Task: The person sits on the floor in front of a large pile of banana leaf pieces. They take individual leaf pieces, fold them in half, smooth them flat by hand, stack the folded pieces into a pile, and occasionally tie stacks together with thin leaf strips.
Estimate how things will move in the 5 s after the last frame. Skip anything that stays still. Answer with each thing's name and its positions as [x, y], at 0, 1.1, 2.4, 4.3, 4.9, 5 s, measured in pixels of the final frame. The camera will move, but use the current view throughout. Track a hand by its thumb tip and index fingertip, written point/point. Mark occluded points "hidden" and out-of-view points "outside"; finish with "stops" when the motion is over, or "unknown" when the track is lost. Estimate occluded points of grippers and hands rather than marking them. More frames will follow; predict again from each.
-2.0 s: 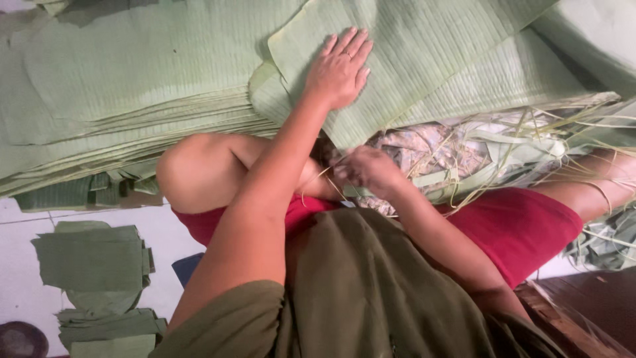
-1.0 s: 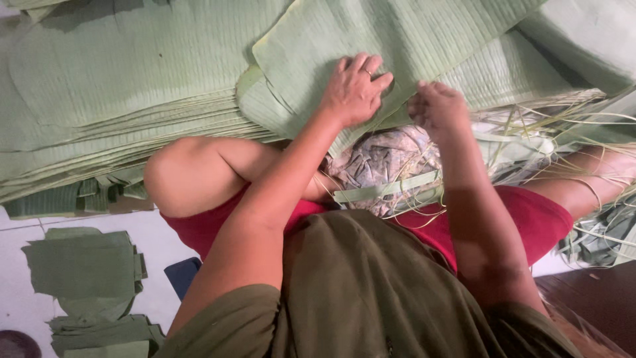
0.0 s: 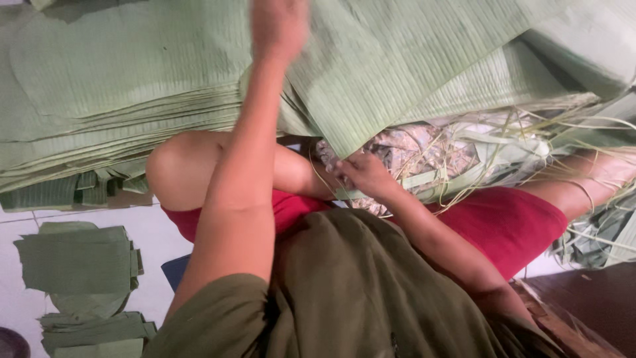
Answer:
banana leaf torn into stacked squares: [393, 60] [378, 57] [382, 63] [372, 75] [356, 72] [356, 73]
left hand: outside [381, 92]/[389, 74] [359, 70]/[362, 42] [359, 70]/[360, 43] [382, 88]/[388, 71] [382, 88]/[389, 70]
right hand: [338, 162]/[340, 174] [423, 85]/[419, 94] [482, 176]/[489, 183] [491, 190]/[497, 194] [428, 78]/[426, 88] [430, 78]/[428, 88]

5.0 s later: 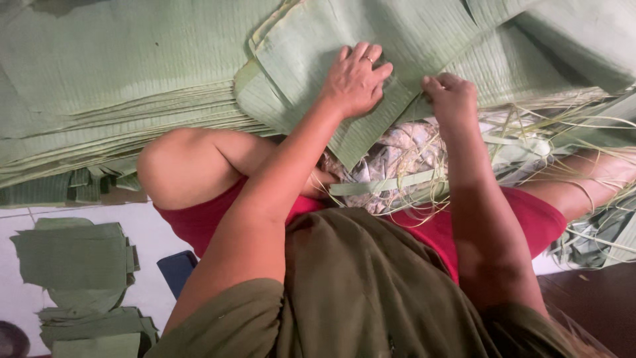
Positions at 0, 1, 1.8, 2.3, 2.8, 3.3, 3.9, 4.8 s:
banana leaf torn into stacked squares: [353, 70] [355, 75] [353, 75] [350, 83] [337, 82] [331, 78] [331, 74] [344, 86]
small banana leaf offcut: hidden hidden hidden [363, 89] [364, 95] [359, 93] [353, 73] outside
left hand: [379, 85]/[386, 67] [360, 71]/[358, 37] [370, 75]/[359, 32] [333, 7]/[331, 11] [367, 69]/[367, 36] [353, 84]/[347, 63] [346, 72]/[326, 15] [346, 78]/[342, 52]
right hand: [428, 76]/[426, 86] [391, 178]/[385, 184] [428, 83]/[427, 95] [380, 157]/[374, 165] [431, 177]/[431, 174] [428, 90]/[439, 73] [384, 87]/[395, 68] outside

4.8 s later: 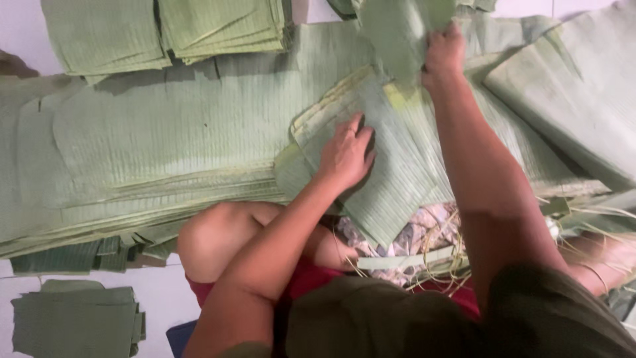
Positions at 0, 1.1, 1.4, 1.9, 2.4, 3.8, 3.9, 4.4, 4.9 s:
banana leaf torn into stacked squares: [368, 159] [366, 140] [380, 140] [441, 124] [387, 129] [115, 56] [115, 73] stops
long banana leaf with yellowish edge: [492, 139] [492, 139] [492, 139] [492, 139] [492, 139] [418, 140] [419, 142] [433, 126] [449, 147]
left hand: [372, 154]/[370, 132] [337, 163]/[319, 157] [343, 140]/[337, 138] [346, 151]/[346, 134] [337, 143]/[332, 132] [84, 39]/[71, 27] [86, 42]/[47, 22] [356, 133]/[356, 121] [346, 134]/[344, 107]
right hand: [427, 28]/[430, 13] [403, 156]/[414, 144] [404, 160]/[406, 147] [410, 159]/[420, 145] [399, 157]/[404, 144] [418, 201]/[402, 205] [421, 197]/[409, 198] [419, 164]/[411, 170] [437, 198]/[427, 193]

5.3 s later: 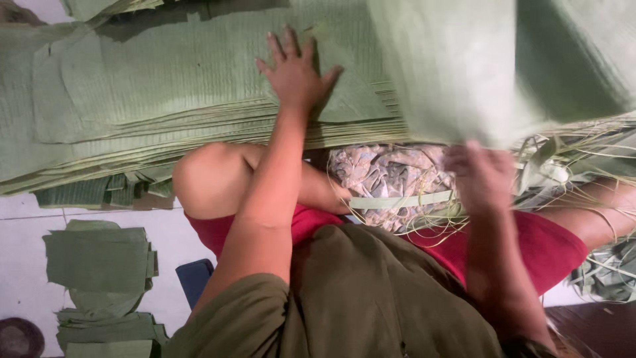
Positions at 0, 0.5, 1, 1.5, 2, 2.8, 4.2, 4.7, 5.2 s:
long banana leaf with yellowish edge: [457, 70] [422, 74] [427, 73] [487, 91] [412, 72] [421, 66] [412, 75] [417, 75] [490, 81]
left hand: [336, 73]/[315, 42] [338, 62]/[332, 37] [369, 99]/[377, 78] [374, 100]/[370, 73] [298, 40]/[273, 22] [374, 100]/[382, 77] [366, 81]/[370, 62] [386, 108]/[397, 85] [385, 104]/[387, 79]
right hand: [472, 144]/[462, 143] [370, 135]/[364, 145] [440, 122]/[434, 127] [495, 169]/[490, 159] [376, 144]/[371, 151] [452, 99]/[446, 103] [373, 155]/[368, 160] [450, 112]/[443, 117] [479, 158]/[470, 157]

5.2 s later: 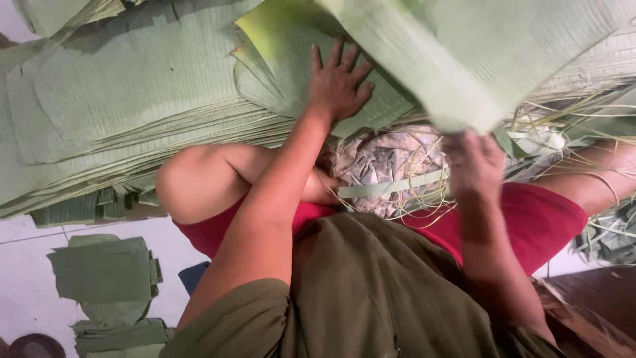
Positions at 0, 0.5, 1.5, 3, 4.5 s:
long banana leaf with yellowish edge: [467, 50] [422, 69] [390, 56] [413, 107] [371, 64]
left hand: [371, 86]/[371, 60] [329, 17]/outside [376, 86]/[386, 64] [297, 17]/[291, 6] [372, 86]/[378, 58]
right hand: [472, 132]/[463, 133] [404, 170]/[397, 181] [436, 84]/[429, 91] [380, 154]/[365, 165] [426, 80]/[420, 82]

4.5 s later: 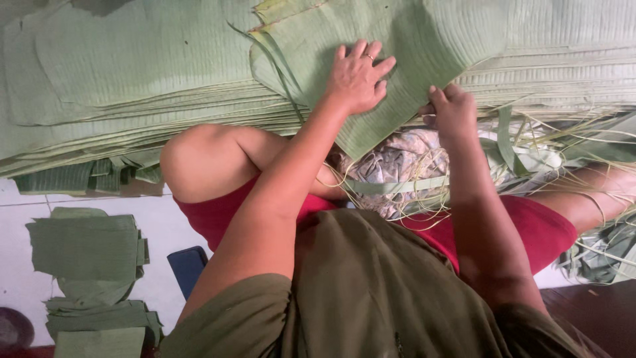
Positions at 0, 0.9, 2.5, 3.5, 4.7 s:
long banana leaf with yellowish edge: [383, 65] [407, 69] [359, 85] [361, 75] [366, 90]
left hand: [381, 86]/[389, 60] [318, 12]/[323, 21] [376, 75]/[378, 46] [328, 53]/[315, 53] [331, 97]/[336, 88]
right hand: [434, 87]/[427, 88] [419, 139]/[417, 147] [591, 167]/[607, 158] unknown

